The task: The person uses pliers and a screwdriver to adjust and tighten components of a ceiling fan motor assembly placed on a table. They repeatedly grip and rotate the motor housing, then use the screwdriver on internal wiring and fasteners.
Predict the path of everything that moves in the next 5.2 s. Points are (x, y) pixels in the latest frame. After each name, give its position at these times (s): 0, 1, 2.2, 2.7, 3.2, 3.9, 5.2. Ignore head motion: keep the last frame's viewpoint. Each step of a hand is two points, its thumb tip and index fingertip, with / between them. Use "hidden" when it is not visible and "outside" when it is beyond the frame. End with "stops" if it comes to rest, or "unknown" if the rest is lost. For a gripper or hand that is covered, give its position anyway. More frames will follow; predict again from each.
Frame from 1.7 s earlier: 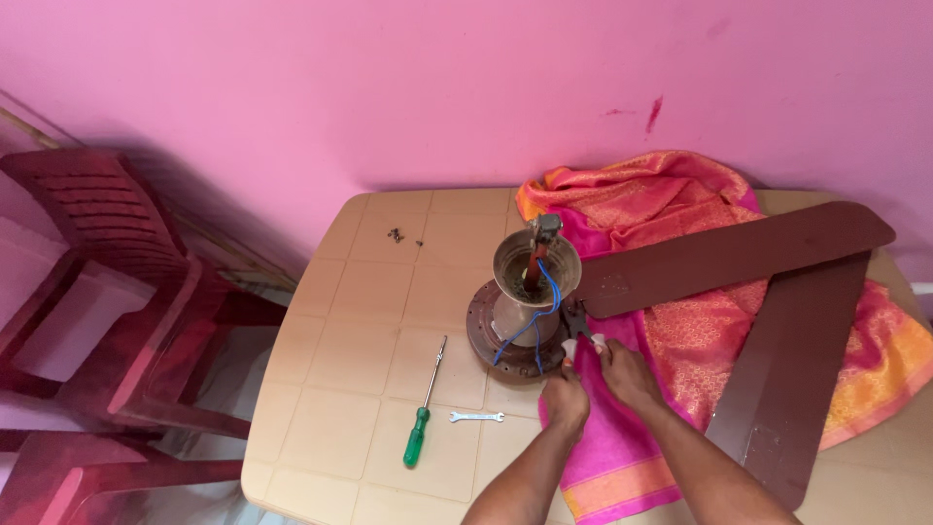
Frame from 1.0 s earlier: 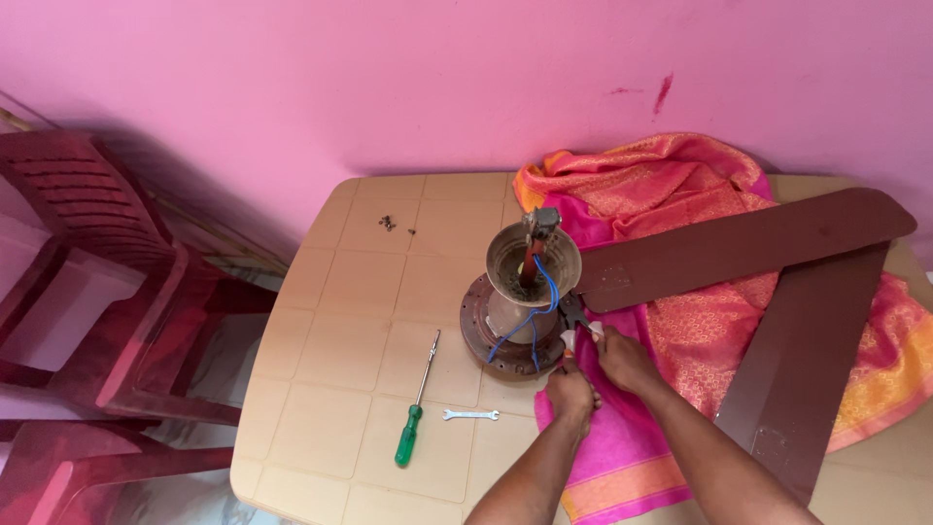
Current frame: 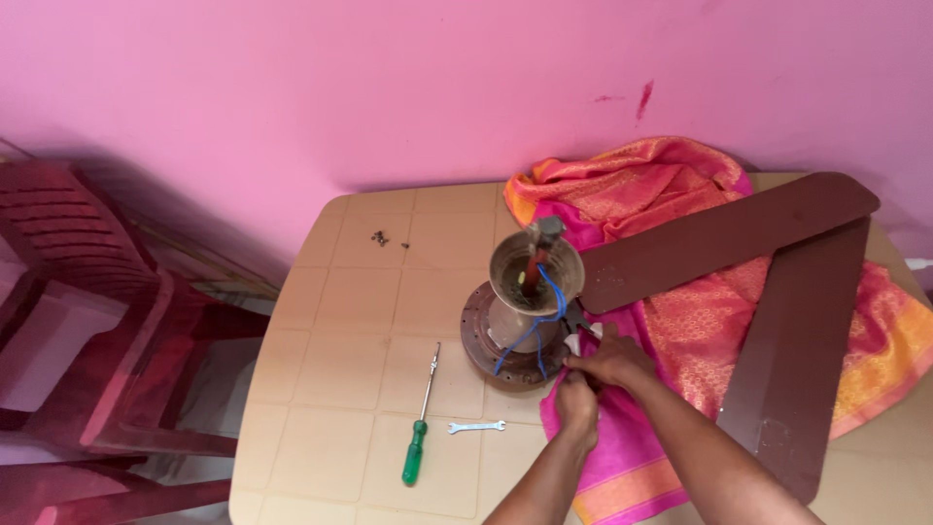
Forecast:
left hand: (573, 372)/(595, 381) (557, 302)/(535, 280) (556, 303)/(533, 283) (558, 307)/(534, 281) (555, 303)/(538, 281) (551, 304)/(531, 279) (604, 391)/(602, 396)
right hand: (565, 364)/(610, 334) (569, 382)/(608, 325) (551, 402)/(607, 334) (581, 408)/(617, 336) (585, 407)/(620, 335) (557, 402)/(609, 344) (620, 355)/(623, 343)

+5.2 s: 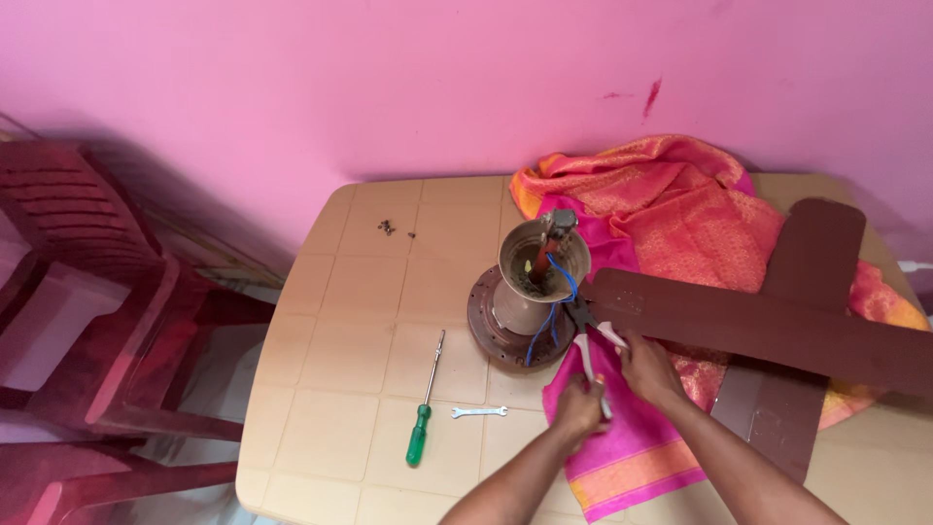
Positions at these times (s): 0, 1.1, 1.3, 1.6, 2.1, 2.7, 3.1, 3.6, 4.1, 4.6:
left hand: (601, 379)/(599, 384) (598, 368)/(604, 372) (610, 373)/(615, 378) (607, 378)/(612, 384) (588, 374)/(590, 377) (601, 369)/(608, 375) (575, 369)/(570, 368) (569, 371)/(562, 374) (574, 373)/(575, 378) (597, 388)/(594, 384)
right hand: (618, 344)/(621, 332) (618, 331)/(606, 313) (626, 334)/(612, 313) (629, 339)/(616, 318) (619, 340)/(611, 324) (623, 345)/(612, 328) (618, 347)/(608, 320) (613, 348)/(607, 327) (556, 359)/(610, 331) (568, 366)/(619, 329)

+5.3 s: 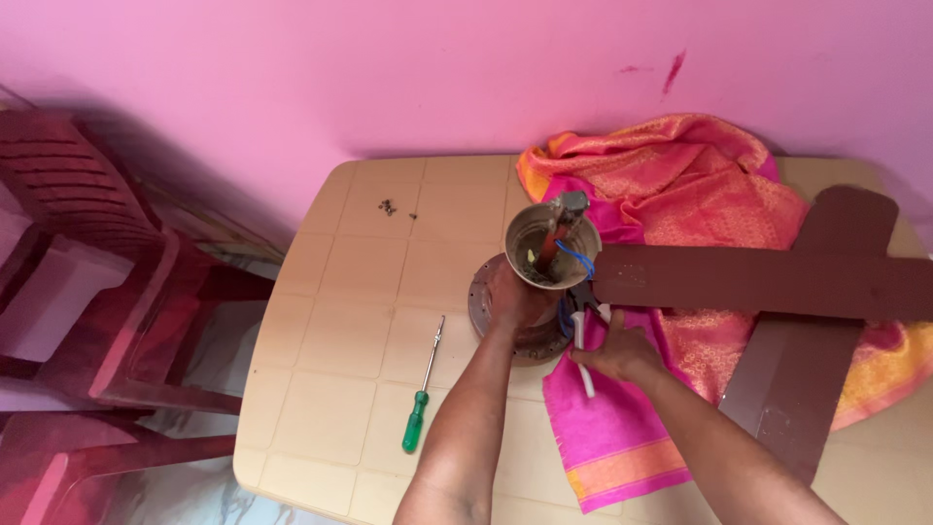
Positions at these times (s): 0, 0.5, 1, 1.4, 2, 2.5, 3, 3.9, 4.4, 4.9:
pliers with pale handles: (588, 314) (587, 314) (587, 313) (585, 314) (582, 318) (580, 315) (586, 314) (594, 316) (610, 306) (604, 309)
left hand: (568, 283)/(538, 259) (567, 273)/(540, 255) (563, 268)/(542, 255) (571, 278)/(547, 238) (563, 290)/(536, 273) (567, 276)/(546, 247) (571, 281)/(542, 255) (552, 271)/(534, 254) (555, 271)/(538, 256) (568, 274)/(536, 245)
right hand: (569, 357)/(622, 310) (567, 354)/(622, 314) (561, 358)/(620, 307) (567, 372)/(616, 304) (568, 369)/(615, 312) (559, 366)/(612, 313) (561, 364)/(614, 306) (583, 377)/(627, 309) (639, 310)/(629, 291) (635, 317)/(624, 295)

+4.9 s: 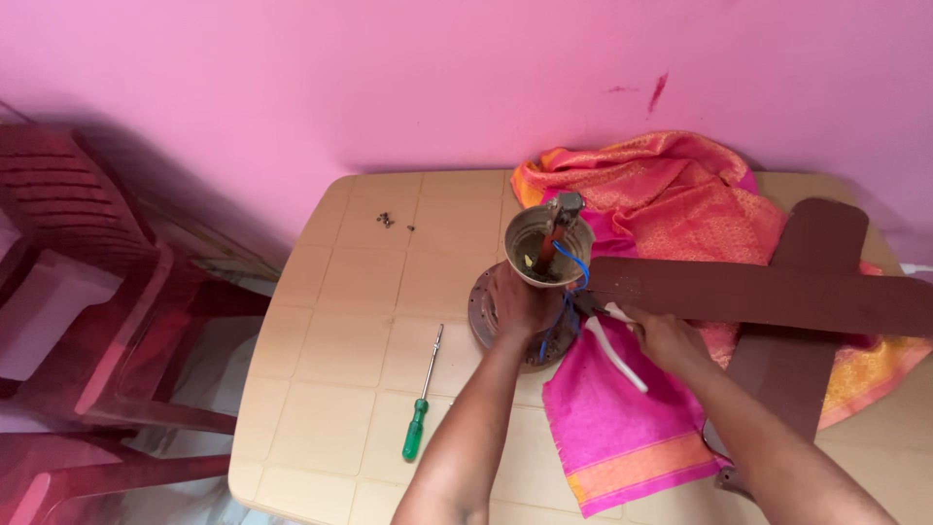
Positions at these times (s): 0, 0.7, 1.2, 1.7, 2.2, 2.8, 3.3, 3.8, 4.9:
pliers with pale handles: (601, 316) (583, 316) (583, 308) (584, 307) (583, 309) (577, 305) (577, 304) (573, 312) (576, 304)
left hand: (566, 282)/(535, 253) (585, 352)/(586, 357) (585, 347)/(587, 354) (594, 341)/(603, 351) (593, 346)/(597, 359) (580, 340)/(581, 351) (576, 339)/(570, 353) (564, 350)/(554, 361) (581, 337)/(578, 347)
right hand: (632, 325)/(620, 303) (614, 323)/(618, 318) (619, 314)/(624, 318) (614, 309)/(602, 299) (608, 321)/(613, 325) (601, 317)/(609, 316) (600, 318)/(609, 317) (597, 336)/(603, 334) (596, 318)/(605, 317)

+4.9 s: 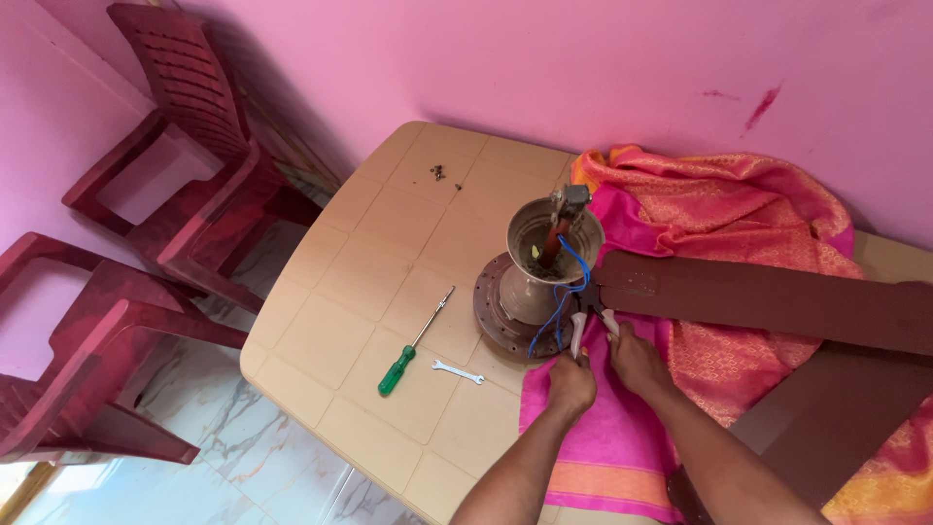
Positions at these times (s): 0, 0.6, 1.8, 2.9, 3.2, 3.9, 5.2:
left hand: (583, 346)/(579, 355) (586, 351)/(583, 355) (568, 286)/(548, 257) (567, 265)/(544, 252) (564, 268)/(549, 254) (551, 285)/(541, 269) (569, 265)/(552, 253)
right hand: (609, 333)/(620, 336) (577, 334)/(626, 336) (575, 350)/(628, 319) (556, 345)/(617, 343) (544, 364)/(617, 323) (577, 369)/(623, 312) (584, 380)/(622, 343)

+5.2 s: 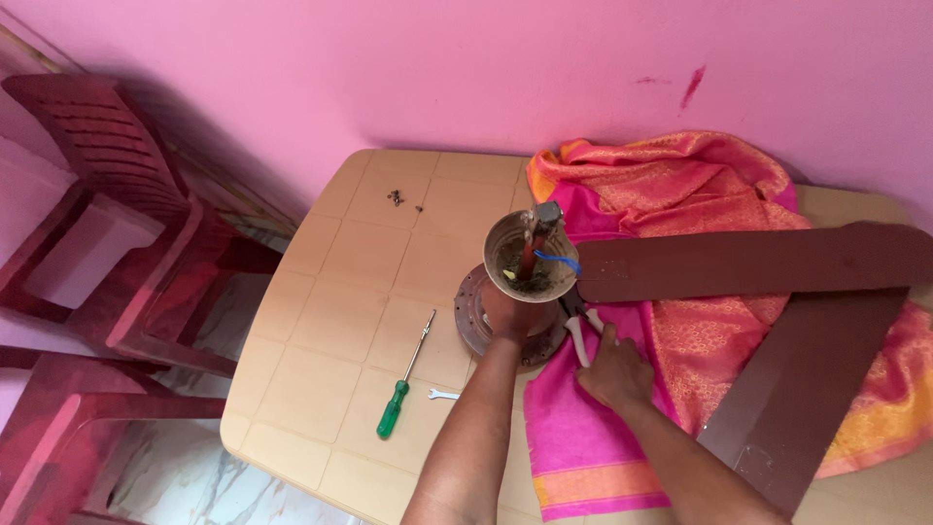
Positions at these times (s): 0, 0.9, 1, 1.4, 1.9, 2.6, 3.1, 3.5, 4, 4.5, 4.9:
pliers with pale handles: (580, 316) (639, 285) (663, 270) (704, 314) (732, 338) (710, 287) (666, 258) (668, 268) (627, 356) (648, 392) (648, 392)
left hand: (547, 264)/(528, 255) (543, 280)/(497, 255) (545, 289)/(495, 275) (659, 315)/(648, 263) (577, 321)/(555, 311) (524, 349)/(513, 343) (650, 290)/(661, 295) (653, 306)/(660, 316) (599, 377)/(586, 362) (452, 372)/(452, 370) (418, 388)/(413, 380)
right hand: (581, 374)/(610, 330) (641, 340)/(672, 295) (654, 321)/(679, 278) (765, 318)/(734, 278) (792, 332)/(742, 282) (740, 278)/(750, 267) (689, 268)/(680, 285) (697, 280)/(698, 288) (660, 342)/(665, 337) (594, 355)/(591, 350) (497, 368)/(505, 363)

